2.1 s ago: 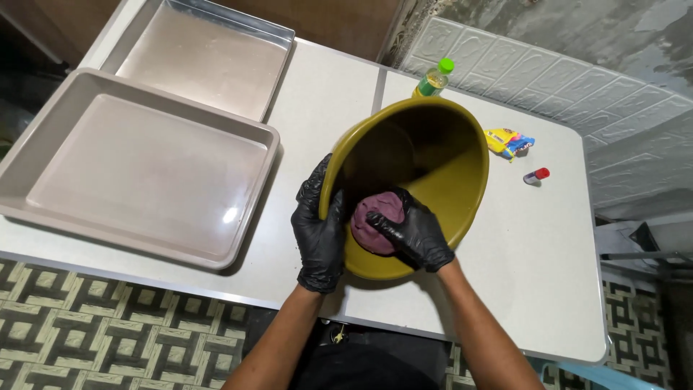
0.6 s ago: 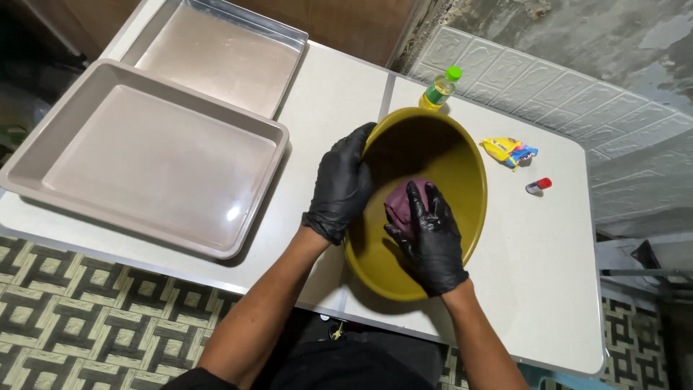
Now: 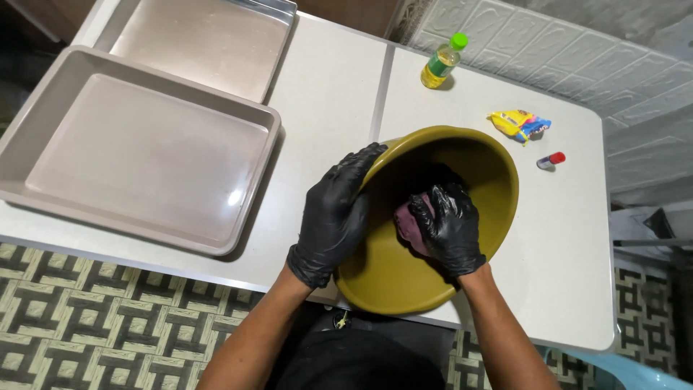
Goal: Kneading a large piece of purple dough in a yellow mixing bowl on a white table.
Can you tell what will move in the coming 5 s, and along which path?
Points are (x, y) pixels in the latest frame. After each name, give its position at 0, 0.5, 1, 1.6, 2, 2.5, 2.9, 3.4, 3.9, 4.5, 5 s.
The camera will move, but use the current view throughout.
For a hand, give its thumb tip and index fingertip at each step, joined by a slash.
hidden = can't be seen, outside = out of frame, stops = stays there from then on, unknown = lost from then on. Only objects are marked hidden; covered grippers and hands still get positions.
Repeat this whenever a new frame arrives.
yellow plastic mixing bowl: (427, 219) (409, 203) (409, 205) (413, 202) (387, 196) (416, 204) (399, 197) (417, 197) (422, 199) (387, 186) (400, 194)
purple dough: (422, 224) (388, 230) (372, 237) (371, 239) (365, 236) (375, 235) (415, 211) (427, 189) (408, 224) (359, 222) (356, 245)
left hand: (362, 194)/(382, 151) (329, 188)/(326, 153) (330, 197)/(321, 166) (338, 216)/(323, 186) (307, 213)/(283, 189) (350, 223)/(330, 192) (333, 205)/(312, 176) (363, 212)/(350, 177) (365, 215)/(373, 179) (306, 203)/(286, 178) (342, 216)/(335, 189)
right hand: (410, 207)/(421, 202) (389, 227)/(391, 198) (342, 263)/(348, 225) (372, 236)/(386, 211) (386, 220)/(393, 186) (355, 241)/(378, 202) (438, 191)/(414, 188) (396, 202)/(446, 164) (409, 192)/(430, 186) (373, 239)/(368, 207) (356, 231)/(361, 225)

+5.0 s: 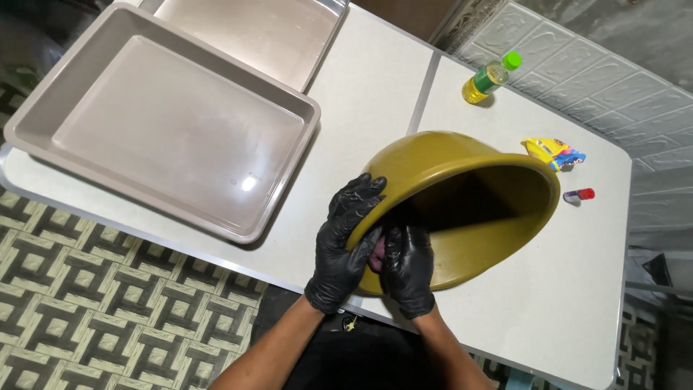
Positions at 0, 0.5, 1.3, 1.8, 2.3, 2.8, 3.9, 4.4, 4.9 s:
yellow plastic mixing bowl: (450, 211) (452, 213) (441, 218) (450, 232) (465, 250) (458, 244) (443, 235) (439, 230) (440, 228)
purple dough: (381, 250) (394, 237) (453, 214) (465, 255) (460, 261) (492, 269) (570, 228) (435, 204) (428, 200)
left hand: (384, 223)/(382, 195) (380, 215)/(373, 182) (371, 207)/(358, 172) (375, 209)/(362, 174) (389, 222)/(378, 188) (388, 214)/(368, 179) (371, 211)/(361, 176) (369, 210)/(352, 178) (380, 200)/(359, 167)
right hand: (384, 236)/(387, 231) (389, 226)/(403, 208) (439, 221)/(433, 214) (454, 251)/(446, 239) (482, 254)/(470, 236) (534, 253)/(512, 227) (636, 243)/(630, 199) (441, 224)/(444, 194) (411, 217)/(435, 165)

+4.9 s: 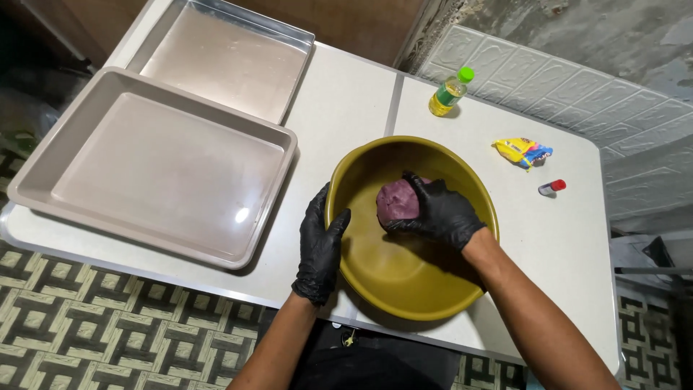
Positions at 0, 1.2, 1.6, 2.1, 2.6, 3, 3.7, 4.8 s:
yellow plastic mixing bowl: (413, 227) (408, 234) (407, 226) (409, 226) (415, 234) (425, 236) (428, 238) (425, 228)
purple dough: (403, 205) (377, 225) (374, 222) (379, 219) (375, 215) (392, 221) (390, 225) (379, 216)
left hand: (355, 209)/(333, 182) (344, 223)/(330, 198) (345, 226)/(332, 203) (347, 225)/(330, 203) (352, 220)/(333, 197) (356, 238)/(337, 214) (325, 222)/(306, 195) (362, 213)/(348, 192)
right hand: (390, 223)/(406, 172) (393, 281)/(372, 238) (375, 257)/(360, 224) (379, 240)/(374, 214) (373, 251)/(380, 231) (418, 216)/(411, 171) (466, 171)/(421, 177) (370, 256)/(355, 219)

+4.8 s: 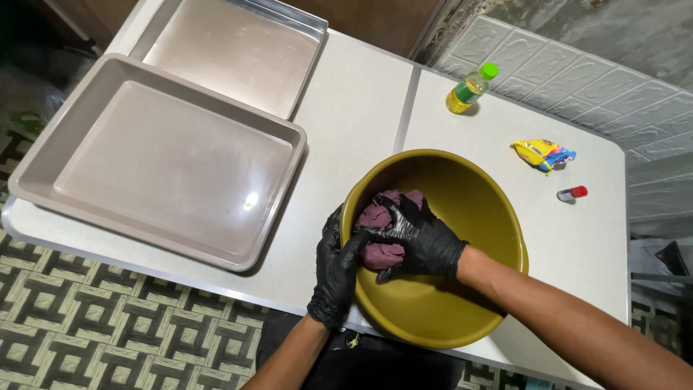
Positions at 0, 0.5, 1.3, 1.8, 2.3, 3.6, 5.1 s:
yellow plastic mixing bowl: (434, 248) (431, 249) (439, 262) (435, 257) (434, 259) (439, 261) (463, 265)
purple dough: (387, 229) (386, 233) (395, 240) (399, 244) (400, 242) (391, 244) (421, 251)
left hand: (369, 228)/(355, 204) (362, 237)/(349, 209) (377, 237)/(363, 209) (369, 239)/(361, 212) (368, 239)/(357, 208) (368, 243)/(362, 218) (381, 294)/(374, 261)
right hand: (375, 268)/(361, 230) (383, 250)/(372, 235) (415, 252)/(422, 257) (383, 223)/(401, 228) (430, 213)/(408, 209) (383, 267)/(384, 210) (392, 287)/(383, 264)

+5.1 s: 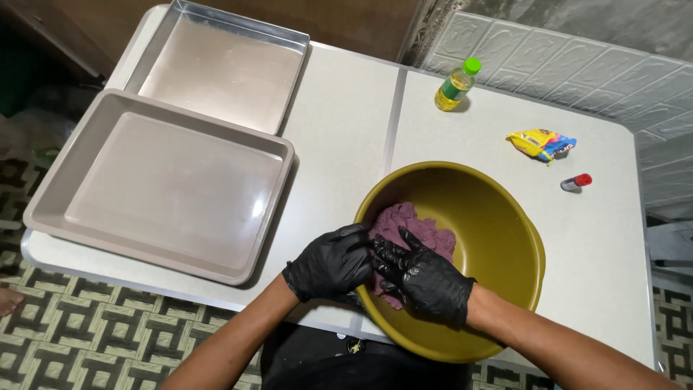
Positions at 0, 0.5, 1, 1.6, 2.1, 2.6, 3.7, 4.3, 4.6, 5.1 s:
yellow plastic mixing bowl: (449, 261) (445, 243) (434, 241) (426, 222) (435, 238) (424, 205) (395, 191) (400, 196) (399, 201) (402, 207)
purple dough: (408, 249) (404, 237) (396, 246) (391, 232) (399, 245) (395, 222) (383, 205) (389, 207) stops
left hand: (370, 295)/(364, 262) (417, 312)/(408, 314) (384, 291)/(374, 298) (425, 304)/(431, 300) (397, 299)/(385, 297) (408, 281)/(412, 292) (393, 262)/(394, 273) (376, 262)/(379, 271) (395, 275)/(396, 290) (400, 273)/(410, 285)
right hand: (383, 287)/(372, 265) (411, 290)/(383, 271) (401, 287)/(397, 234) (390, 266)/(380, 215) (402, 270)/(404, 216) (380, 232)/(380, 191) (361, 242)/(334, 217) (397, 260)/(394, 200) (379, 254)/(380, 188) (381, 241)/(373, 203)

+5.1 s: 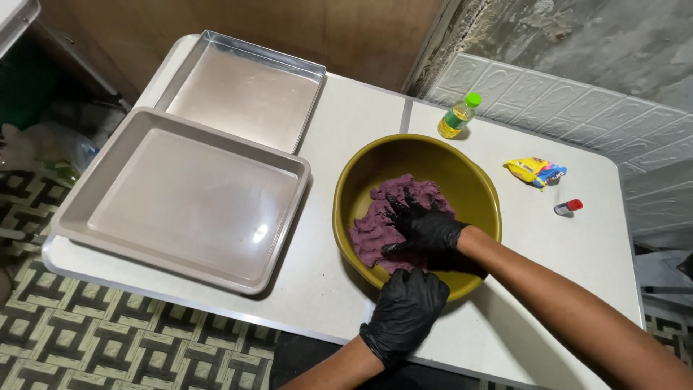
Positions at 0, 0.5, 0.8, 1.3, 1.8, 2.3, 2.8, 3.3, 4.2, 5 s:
yellow plastic mixing bowl: (418, 220) (434, 244) (428, 244) (414, 240) (419, 255) (414, 242) (412, 235) (406, 239) (397, 220) (401, 213)
purple dough: (401, 223) (416, 247) (410, 241) (394, 236) (397, 245) (397, 244) (389, 235) (387, 236) (383, 223) (388, 219)
left hand: (416, 283)/(425, 294) (382, 281)/(372, 269) (398, 308)/(390, 323) (449, 329)/(451, 313) (405, 331)/(409, 310) (380, 306)/(371, 319) (407, 319)/(391, 317) (367, 284)/(353, 284) (406, 298)/(400, 303) (376, 288)/(372, 289)
right hand: (393, 254)/(386, 218) (399, 273)/(420, 231) (378, 258)/(404, 205) (358, 260)/(358, 221) (417, 267)/(414, 253) (378, 237)/(391, 238) (364, 242)/(367, 253) (344, 259)/(358, 268) (333, 232)/(334, 238) (352, 198)/(349, 201)

